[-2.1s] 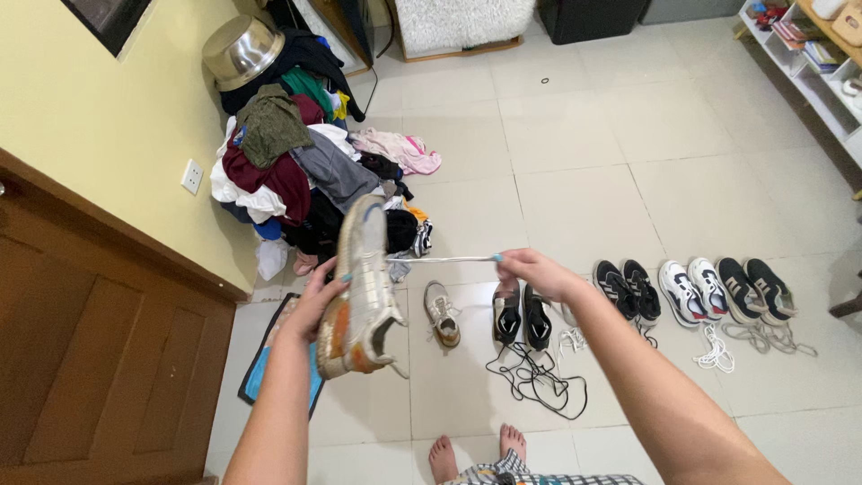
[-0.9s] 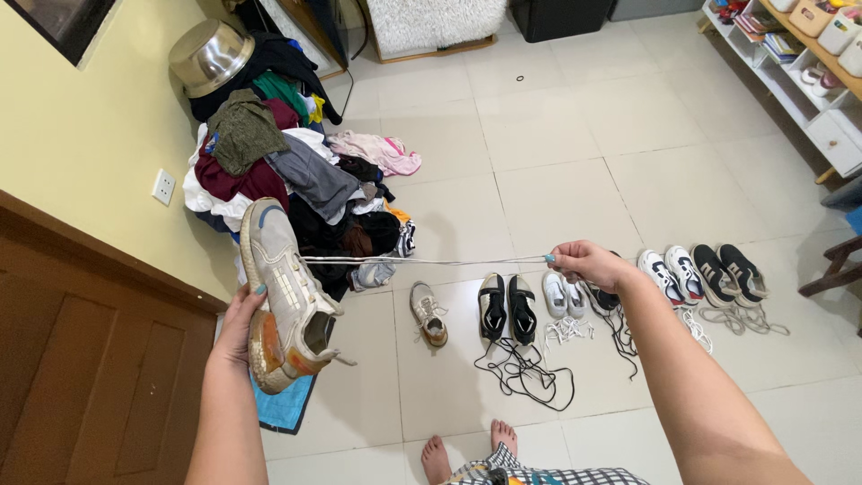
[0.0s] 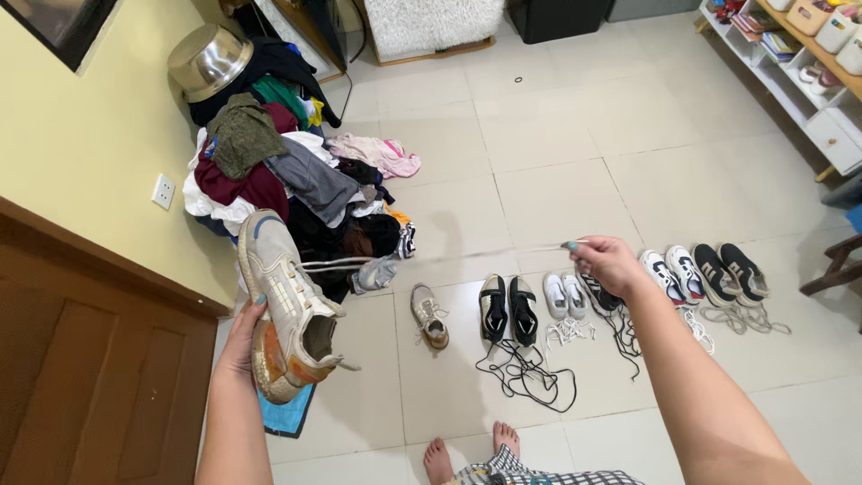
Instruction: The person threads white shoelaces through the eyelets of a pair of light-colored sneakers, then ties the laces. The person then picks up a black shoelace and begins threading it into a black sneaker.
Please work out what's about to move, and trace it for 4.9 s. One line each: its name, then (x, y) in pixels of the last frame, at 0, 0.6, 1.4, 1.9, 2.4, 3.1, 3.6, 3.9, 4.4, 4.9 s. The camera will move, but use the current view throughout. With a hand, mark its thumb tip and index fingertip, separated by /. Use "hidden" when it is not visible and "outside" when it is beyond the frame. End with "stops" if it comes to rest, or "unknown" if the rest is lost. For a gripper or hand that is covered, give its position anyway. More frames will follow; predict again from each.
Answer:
light gray sneaker with tan heel: (285, 307) (350, 303) (373, 286) (381, 294) (336, 290) (383, 294) (424, 295) (426, 297) stops
white shoelace: (404, 259) (381, 298) (404, 290) (418, 280) (410, 263) (459, 292) (441, 285) (439, 291) (438, 300) (437, 305)
left hand: (262, 297)/(275, 285) (333, 299)/(334, 275) (345, 288)/(389, 273) (349, 274)/(404, 265) (313, 285)/(352, 262) (347, 276)/(408, 273) (390, 273)/(443, 272) (397, 278)/(445, 273) (396, 275)/(442, 278) (399, 280)/(445, 281)
right hand: (574, 246)/(568, 248) (486, 276)/(480, 265) (433, 298)/(421, 298) (455, 275)/(452, 270) (546, 263)/(534, 261) (532, 221)/(541, 229) (465, 247)/(457, 244) (458, 254)/(450, 251) (455, 276)/(448, 273) (453, 284)/(443, 274)

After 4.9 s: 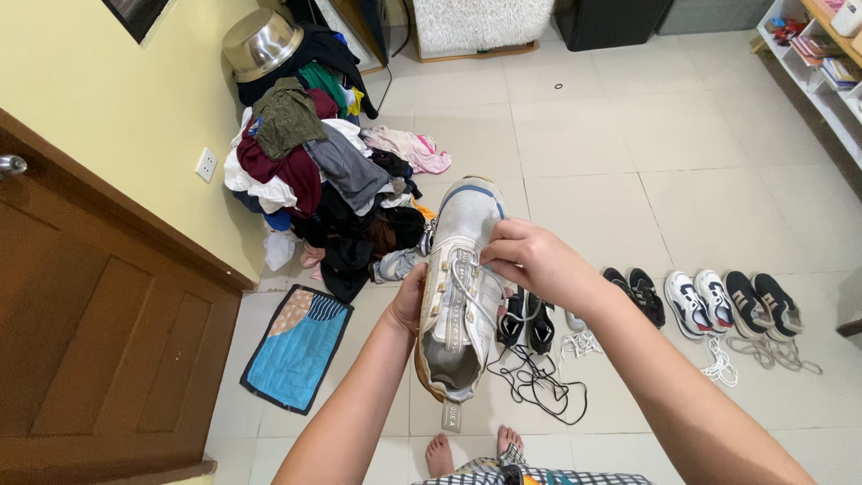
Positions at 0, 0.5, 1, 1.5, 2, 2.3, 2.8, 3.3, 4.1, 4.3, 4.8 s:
light gray sneaker with tan heel: (459, 288) (457, 294) (458, 298) (460, 299) (461, 301) (462, 306) (456, 308) (460, 290) (474, 309) (462, 293) (408, 257)
white shoelace: (475, 288) (472, 288) (473, 296) (474, 296) (473, 298) (474, 301) (468, 299) (469, 271) (473, 288) (464, 279) (453, 276)
left hand: (435, 263)/(480, 269) (440, 268)/(478, 274) (444, 271)/(481, 279) (448, 274)/(482, 280) (445, 279)/(476, 286) (448, 276)/(479, 283) (441, 279)/(469, 285) (440, 264)/(469, 268) (454, 257)/(478, 271) (433, 254)/(460, 263) (368, 234)/(381, 232)
right hand: (493, 270)/(484, 259) (495, 270)/(482, 263) (493, 279)/(481, 273) (503, 279)/(482, 273) (497, 292)/(476, 287) (496, 294)/(476, 285) (484, 292)/(469, 286) (490, 272)/(477, 262) (489, 296)/(477, 286) (489, 295)/(485, 291) (538, 328)/(540, 328)

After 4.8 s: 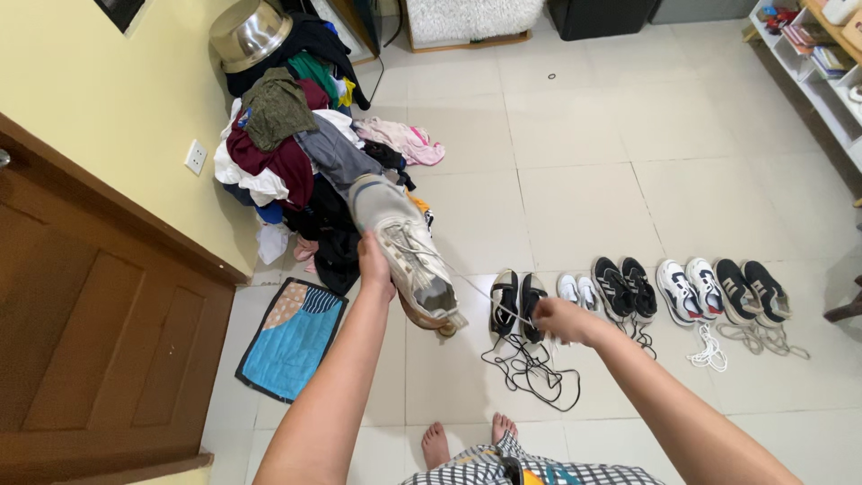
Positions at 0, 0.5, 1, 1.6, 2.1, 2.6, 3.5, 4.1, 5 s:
light gray sneaker with tan heel: (405, 253) (458, 269) (452, 269) (411, 271) (378, 271) (400, 276) (466, 287) (466, 291) (467, 296)
white shoelace: (451, 272) (464, 268) (458, 272) (455, 274) (454, 271) (458, 277) (473, 269) (473, 269) (469, 276)
left hand: (365, 231)/(378, 229) (423, 239)/(439, 240) (418, 240)/(430, 240) (379, 247)/(386, 249) (340, 250)/(350, 253) (365, 247)/(373, 255) (454, 248)/(449, 257) (457, 249)/(451, 260) (455, 255)/(444, 265)
right hand: (537, 324)/(539, 323) (475, 269)/(481, 263) (472, 286)/(472, 275) (510, 286)/(506, 286) (597, 286)/(592, 295) (605, 258)/(599, 257) (475, 260)/(481, 256) (477, 263)/(481, 258) (468, 275)/(476, 273)

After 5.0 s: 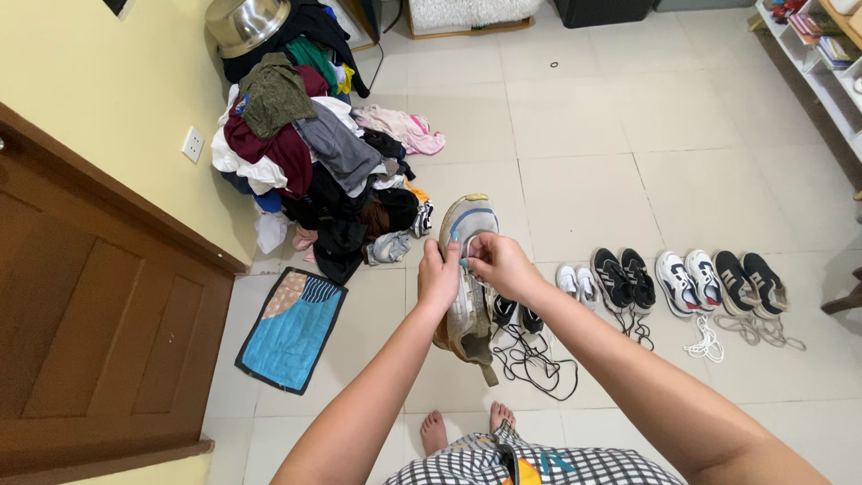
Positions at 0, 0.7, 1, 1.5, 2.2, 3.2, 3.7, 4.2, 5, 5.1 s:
light gray sneaker with tan heel: (466, 283) (461, 273) (462, 275) (455, 273) (441, 265) (538, 276) (519, 274) (503, 275) (498, 265) (497, 262)
white shoelace: (467, 263) (466, 262) (468, 261) (465, 267) (483, 304) (548, 267) (533, 282) (522, 287) (498, 255) (498, 256)
left hand: (454, 242)/(443, 252) (442, 237)/(437, 250) (441, 238)/(436, 253) (427, 236)/(426, 249) (407, 229)/(415, 243) (523, 232)/(518, 250) (502, 232)/(498, 248) (483, 233)/(484, 248) (493, 249)/(469, 234) (489, 255)/(468, 245)
right hand: (467, 262)/(475, 260) (464, 280)/(474, 268) (466, 281)/(477, 267) (476, 294)/(481, 277) (600, 408)/(592, 399) (552, 288)/(559, 287) (536, 322)/(537, 317) (528, 280)/(532, 280) (516, 255)/(514, 259) (515, 257)/(519, 258)

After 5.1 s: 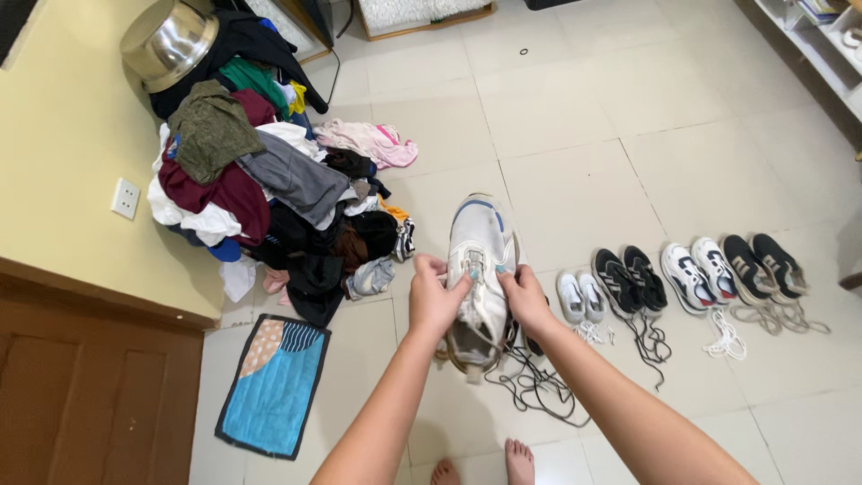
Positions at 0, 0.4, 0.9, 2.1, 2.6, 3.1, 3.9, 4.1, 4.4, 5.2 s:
light gray sneaker with tan heel: (478, 283) (479, 290) (466, 300) (465, 323) (465, 333) (462, 331) (464, 336) (475, 336) (476, 332) (475, 342)
white shoelace: (478, 275) (471, 298) (463, 293) (458, 346) (463, 333) (460, 317) (464, 349) (468, 353) (472, 328) (471, 326)
left hand: (466, 277)/(437, 267) (452, 295)/(446, 298) (467, 314)/(456, 294) (453, 317)/(455, 320) (461, 328)/(449, 326) (442, 312)/(445, 314) (466, 337)/(469, 307) (476, 338)/(471, 308) (474, 323)/(474, 309) (458, 312)/(459, 312)
right hand: (501, 272)/(506, 272) (499, 282)/(510, 279) (484, 290)/(482, 290) (465, 379)/(473, 381) (469, 322)/(478, 321) (478, 317)/(478, 320) (466, 318)/(467, 325) (468, 315)/(468, 322) (472, 323)/(470, 328) (483, 319)/(480, 328)

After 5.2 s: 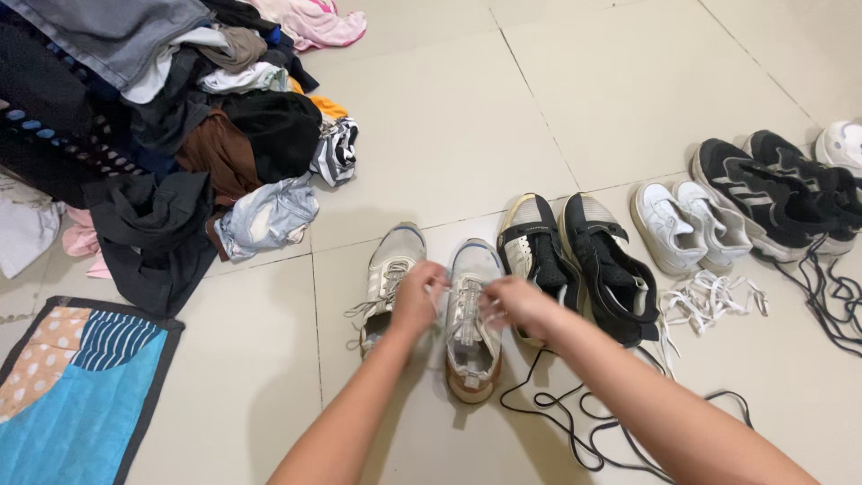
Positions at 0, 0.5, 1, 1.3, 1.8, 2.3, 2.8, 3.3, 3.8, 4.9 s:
light gray sneaker with tan heel: (473, 318) (473, 318) (473, 318) (473, 318) (473, 318) (473, 318) (461, 315) (456, 308) (459, 304) (460, 302)
white shoelace: (466, 299) (463, 297) (473, 304) (483, 296) (482, 277) (518, 302) (462, 302) (459, 299) (462, 295) (461, 291)
left hand: (444, 278)/(444, 278) (318, 242)/(326, 244) (451, 283)/(450, 247) (483, 293)/(480, 288) (465, 281)/(478, 292) (478, 327)/(461, 337) (456, 336)/(443, 337) (444, 295)/(451, 299) (453, 303)/(452, 295) (446, 299)/(453, 295)
right hand: (485, 286)/(481, 301) (579, 212)/(587, 231) (516, 277)/(510, 287) (512, 269)/(507, 281) (525, 256)/(520, 252) (568, 202)/(582, 194) (481, 309)/(484, 303) (472, 309)/(479, 298) (479, 300)/(481, 295) (476, 299)/(476, 295)

